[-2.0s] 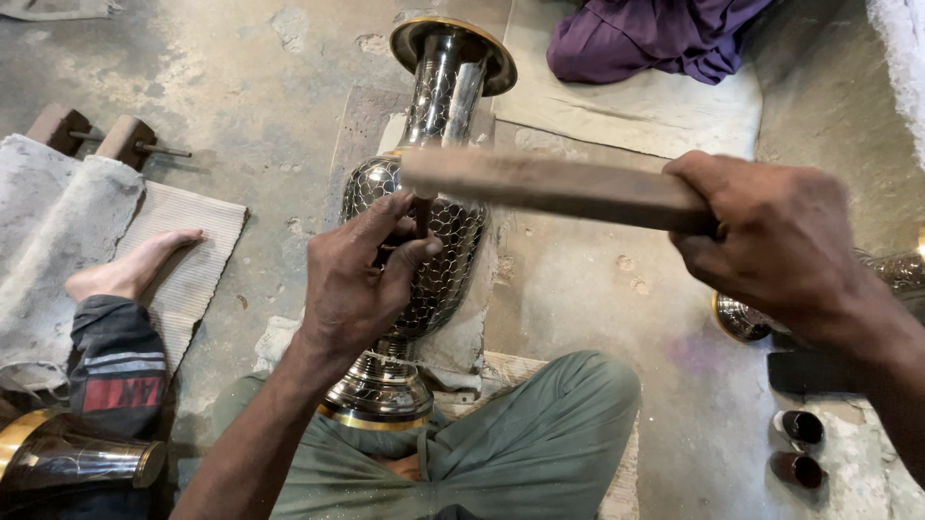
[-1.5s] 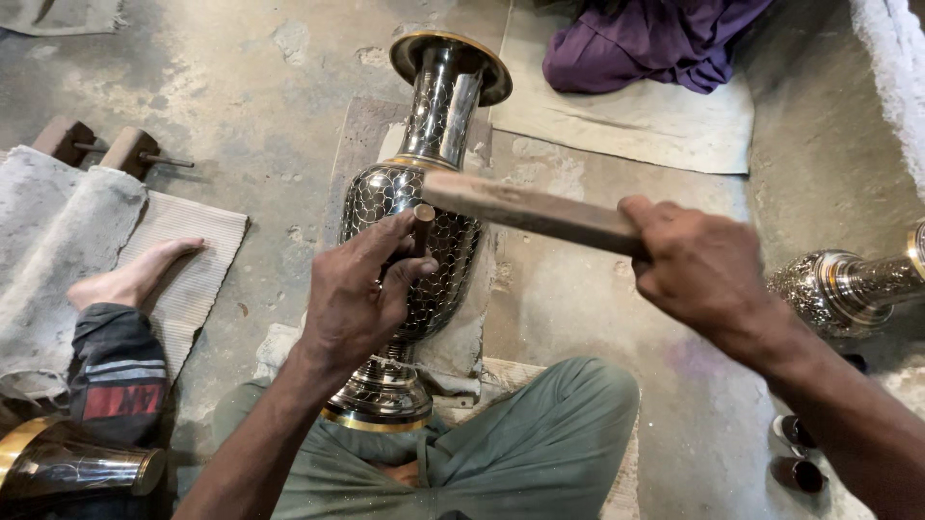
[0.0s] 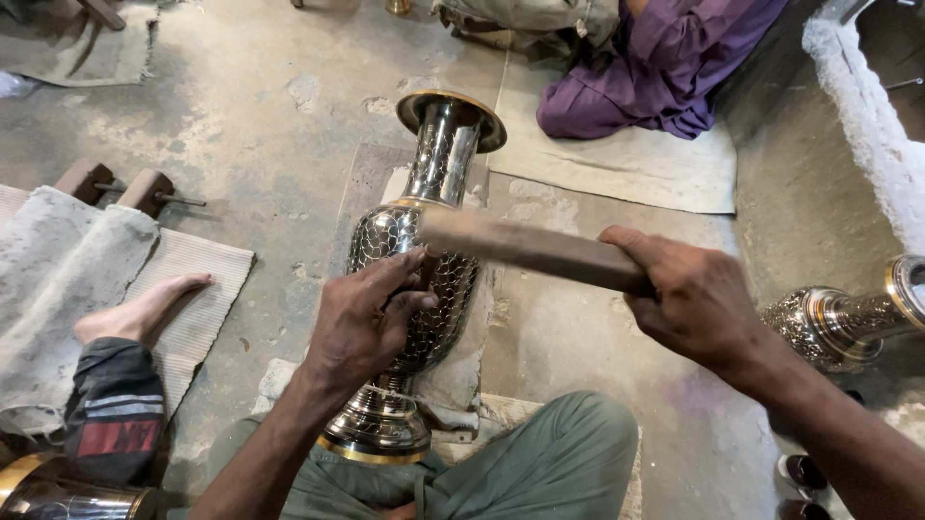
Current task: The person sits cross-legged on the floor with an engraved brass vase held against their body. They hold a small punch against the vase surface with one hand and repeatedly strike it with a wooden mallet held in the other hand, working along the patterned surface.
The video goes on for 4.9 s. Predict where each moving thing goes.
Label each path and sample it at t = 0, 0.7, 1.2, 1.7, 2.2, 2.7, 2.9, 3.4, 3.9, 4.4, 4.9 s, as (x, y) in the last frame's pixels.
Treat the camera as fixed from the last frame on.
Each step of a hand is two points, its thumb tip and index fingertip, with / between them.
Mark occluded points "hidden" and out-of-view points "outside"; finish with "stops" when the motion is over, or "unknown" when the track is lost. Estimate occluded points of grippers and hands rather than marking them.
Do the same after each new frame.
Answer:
wooden mallet stick: (542, 251) (546, 261) (567, 226) (541, 266) (549, 229) (559, 250) (553, 242) (538, 261) (555, 253) stops
left hand: (413, 290)/(430, 250) (430, 288)/(424, 244) (427, 284)/(436, 237) (421, 305)/(418, 259) (418, 303)/(414, 260) (419, 304)/(419, 263) (418, 307)/(419, 263) (416, 307)/(425, 261) (416, 302)/(430, 262) (420, 299)/(426, 254) (434, 294)/(439, 259)
right hand: (626, 286)/(607, 237) (617, 308)/(598, 248) (621, 307)/(612, 236) (617, 314)/(603, 259) (612, 295)/(632, 289) (613, 308)/(634, 279) (609, 306)/(627, 280) (620, 295)/(608, 252) (622, 309)/(611, 245) (618, 317)/(602, 248) (624, 306)/(601, 232)

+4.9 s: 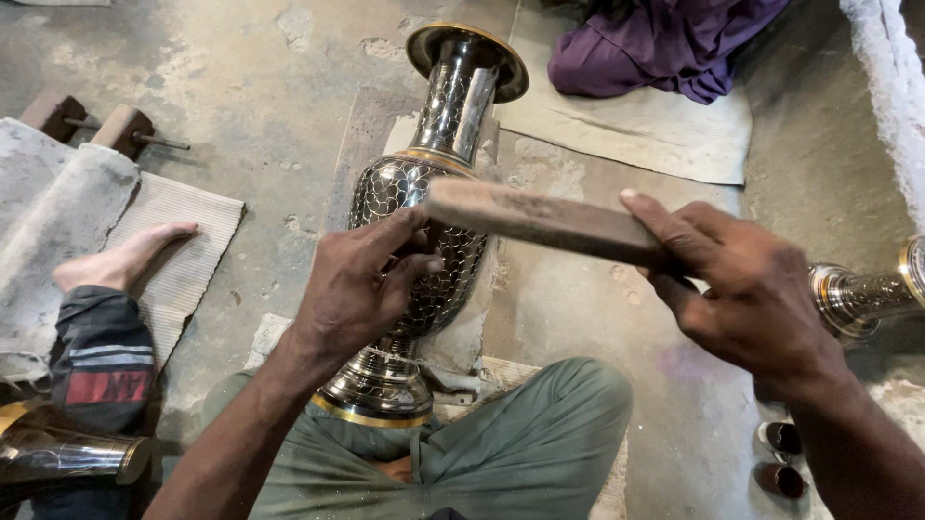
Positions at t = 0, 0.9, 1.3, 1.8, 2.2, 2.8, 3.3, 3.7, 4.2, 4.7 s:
wooden mallet stick: (564, 224) (586, 224) (575, 234) (560, 247) (590, 226) (591, 237) (550, 253) (563, 233) (578, 223) (547, 234)
small metal punch: (432, 235) (420, 258) (421, 259) (422, 260) (424, 260) (429, 260) (428, 261) (431, 241) (410, 246) (374, 252)
left hand: (438, 256)/(445, 219) (417, 278)/(419, 233) (420, 281)/(428, 238) (415, 282)/(424, 234) (414, 280)/(430, 234) (408, 282)/(430, 234) (404, 270)/(438, 234) (432, 273)/(438, 225) (422, 263)/(428, 228) (401, 271)/(395, 238)
right hand: (636, 277)/(620, 197) (618, 291)/(642, 206) (616, 296)/(634, 211) (624, 304)/(612, 236) (615, 298)/(643, 215) (626, 292)/(640, 220) (641, 289)/(622, 238) (626, 282)/(618, 217) (630, 282)/(642, 210) (617, 294)/(609, 220)

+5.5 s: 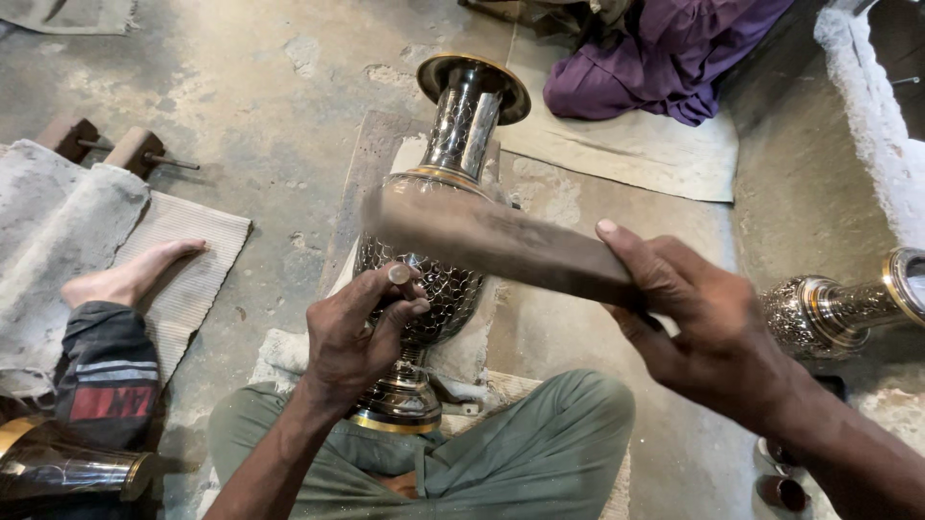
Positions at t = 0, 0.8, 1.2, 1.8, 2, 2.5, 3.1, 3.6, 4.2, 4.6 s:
wooden mallet stick: (523, 248) (520, 272) (525, 271) (530, 265) (528, 271) (545, 248) (533, 265) (529, 290) (545, 303) (535, 290)
small metal punch: (405, 282) (402, 294) (405, 291) (413, 282) (410, 286) (416, 266) (355, 290) (391, 300) (428, 310) (377, 314)
left hand: (418, 300)/(410, 268) (416, 302)/(419, 278) (412, 301)/(419, 279) (410, 298)/(418, 268) (413, 297)/(421, 279) (419, 289)/(423, 247) (389, 297)/(363, 279) (409, 302)/(418, 278) (418, 307)/(448, 287) (406, 322)/(385, 292)
right hand: (613, 308)/(608, 225) (620, 305)/(601, 244) (626, 305)/(604, 244) (627, 310)/(609, 245) (638, 307)/(606, 251) (628, 289)/(607, 230) (646, 300)/(618, 232) (647, 327)/(640, 266) (608, 344)/(613, 296) (617, 328)/(630, 268)

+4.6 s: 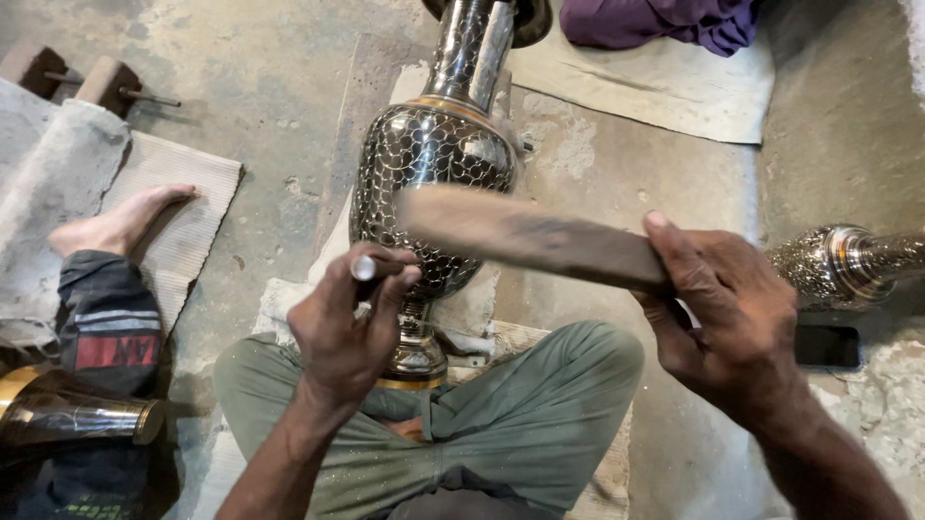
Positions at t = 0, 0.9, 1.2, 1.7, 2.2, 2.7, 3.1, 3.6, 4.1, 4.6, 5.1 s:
wooden mallet stick: (549, 241) (541, 258) (507, 276) (514, 265) (497, 290) (531, 263) (453, 253) (523, 284) (662, 169) (541, 100) (463, 42)
small metal punch: (379, 267) hidden hidden hidden (376, 264) hidden hidden hidden (348, 190) (381, 181) (385, 180)
left hand: (410, 275)/(386, 243) (397, 286)/(380, 260) (398, 285)/(382, 255) (395, 282)/(382, 255) (413, 296)/(408, 271) (389, 290)/(384, 258) (376, 285)/(376, 259) (386, 269)/(362, 257) (380, 209)/(353, 168) (410, 201)/(387, 165) (415, 204)/(397, 167)
right hand: (636, 283)/(658, 218) (663, 259)/(591, 210) (629, 271)/(594, 225) (648, 272)/(604, 224) (616, 295)/(589, 247) (636, 278)/(584, 235) (627, 257)/(599, 211) (660, 308)/(633, 263) (627, 294)/(637, 260) (635, 174)/(626, 84) (641, 90)/(578, 7)

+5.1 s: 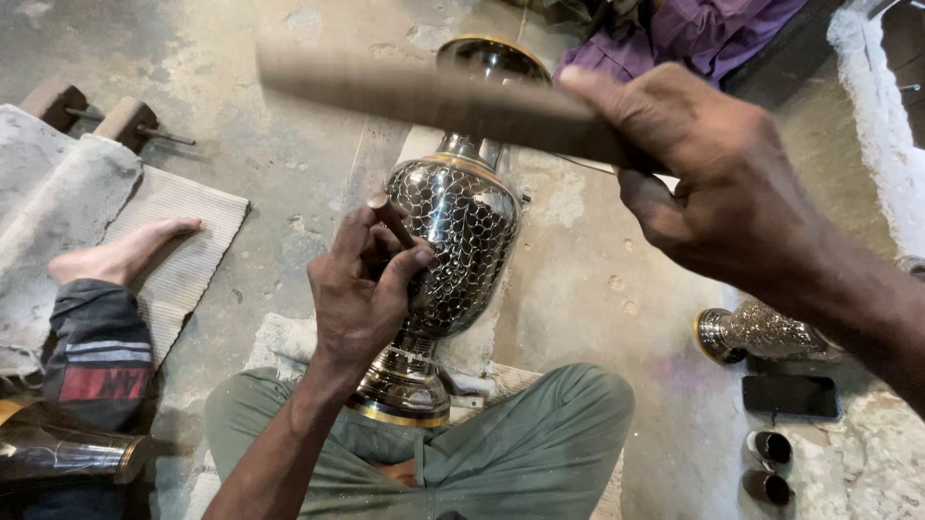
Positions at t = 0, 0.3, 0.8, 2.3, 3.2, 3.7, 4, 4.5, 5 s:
wooden mallet stick: (477, 107) (529, 108) (519, 144) (526, 158) (559, 172) (583, 157) (611, 125) (563, 189) (580, 152)
small metal punch: (395, 222) (394, 221) (396, 215) (407, 228) (433, 211) stops
left hand: (422, 246)/(407, 211) (423, 244)/(404, 209) (422, 244)/(405, 209) (431, 254)/(415, 234) (439, 250)/(433, 192) (434, 250)/(434, 196) (436, 250)/(436, 199) stops
right hand: (632, 155)/(579, 86) (636, 146)/(593, 69) (643, 149)/(580, 98) (644, 182)/(600, 125) (657, 217)/(640, 154) (656, 219)/(650, 149) (661, 224)/(660, 149) (662, 234)/(642, 169) (658, 227)/(649, 161)

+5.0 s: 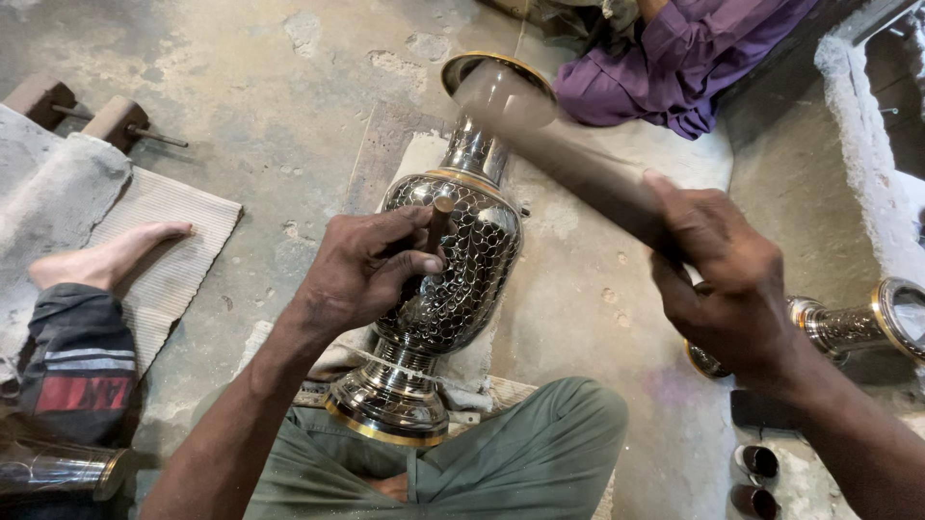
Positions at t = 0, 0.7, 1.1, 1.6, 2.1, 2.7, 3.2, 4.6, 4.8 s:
wooden mallet stick: (581, 170) (570, 230) (699, 169) (604, 207) (622, 189) (615, 177) (562, 192) (662, 258) (666, 257)
small metal punch: (438, 227) (454, 212) (453, 213) (453, 211) (457, 214) (457, 218) (455, 221) (486, 239) (486, 241)
left hand: (437, 261)/(440, 216) (446, 251)/(458, 204) (453, 255)/(456, 213) (448, 252)/(453, 205) (455, 252)/(459, 207) (453, 251)/(459, 204) (454, 256)/(460, 223) (466, 261)/(495, 227) (466, 261)/(494, 229)
right hand: (656, 246)/(650, 183) (650, 279)/(628, 222) (675, 246)/(694, 181) (670, 255)/(682, 188) (669, 251)/(672, 187) (668, 250)/(660, 191) (668, 229)/(656, 168) (652, 314)/(688, 263) (653, 320)/(686, 269)

